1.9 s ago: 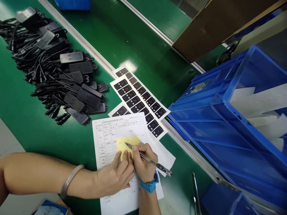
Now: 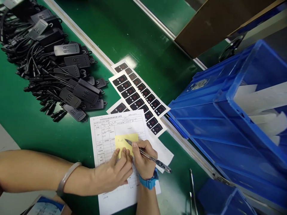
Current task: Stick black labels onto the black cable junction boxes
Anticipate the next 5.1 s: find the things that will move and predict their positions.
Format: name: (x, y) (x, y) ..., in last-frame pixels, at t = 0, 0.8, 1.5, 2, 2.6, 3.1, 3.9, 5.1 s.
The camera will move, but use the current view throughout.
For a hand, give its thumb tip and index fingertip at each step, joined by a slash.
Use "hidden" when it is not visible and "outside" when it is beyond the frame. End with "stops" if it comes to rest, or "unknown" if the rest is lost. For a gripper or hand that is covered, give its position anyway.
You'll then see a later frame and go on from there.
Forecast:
black and clear pen: (148, 156) (156, 157) (152, 155) (157, 155) (154, 155) (154, 156) (157, 156) (158, 155)
right hand: (134, 143)/(136, 150) (141, 143)/(141, 149) (137, 142)/(139, 151) (141, 142)/(142, 149) (139, 142)/(141, 151) (140, 142)/(142, 151) (142, 142)/(143, 149) (143, 141)/(145, 150)

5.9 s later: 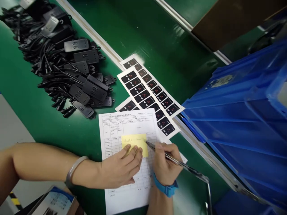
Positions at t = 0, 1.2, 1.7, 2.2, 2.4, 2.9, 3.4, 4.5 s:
black and clear pen: (177, 161) (179, 164) (174, 161) (169, 160) (170, 159) (170, 159) (170, 159) (167, 163)
yellow sticky note: (135, 146) (135, 146) (135, 146) (135, 146) (135, 146) (135, 146) (135, 146) (138, 140)
right hand: (159, 145)/(161, 152) (161, 143)/(159, 148) (159, 143)/(158, 151) (152, 143)/(153, 148) (153, 143)/(154, 147) (154, 142)/(155, 147) (153, 142)/(154, 148) (152, 150)/(155, 147)

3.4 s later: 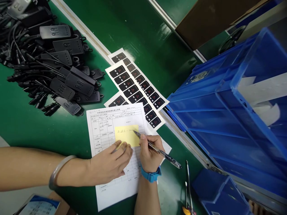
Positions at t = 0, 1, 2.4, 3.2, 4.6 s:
black and clear pen: (157, 149) (155, 152) (148, 152) (150, 151) (152, 151)
right hand: (142, 135)/(143, 141) (141, 142)/(144, 139) (132, 142)/(138, 151) (134, 141)/(138, 148) (136, 141)/(141, 150)

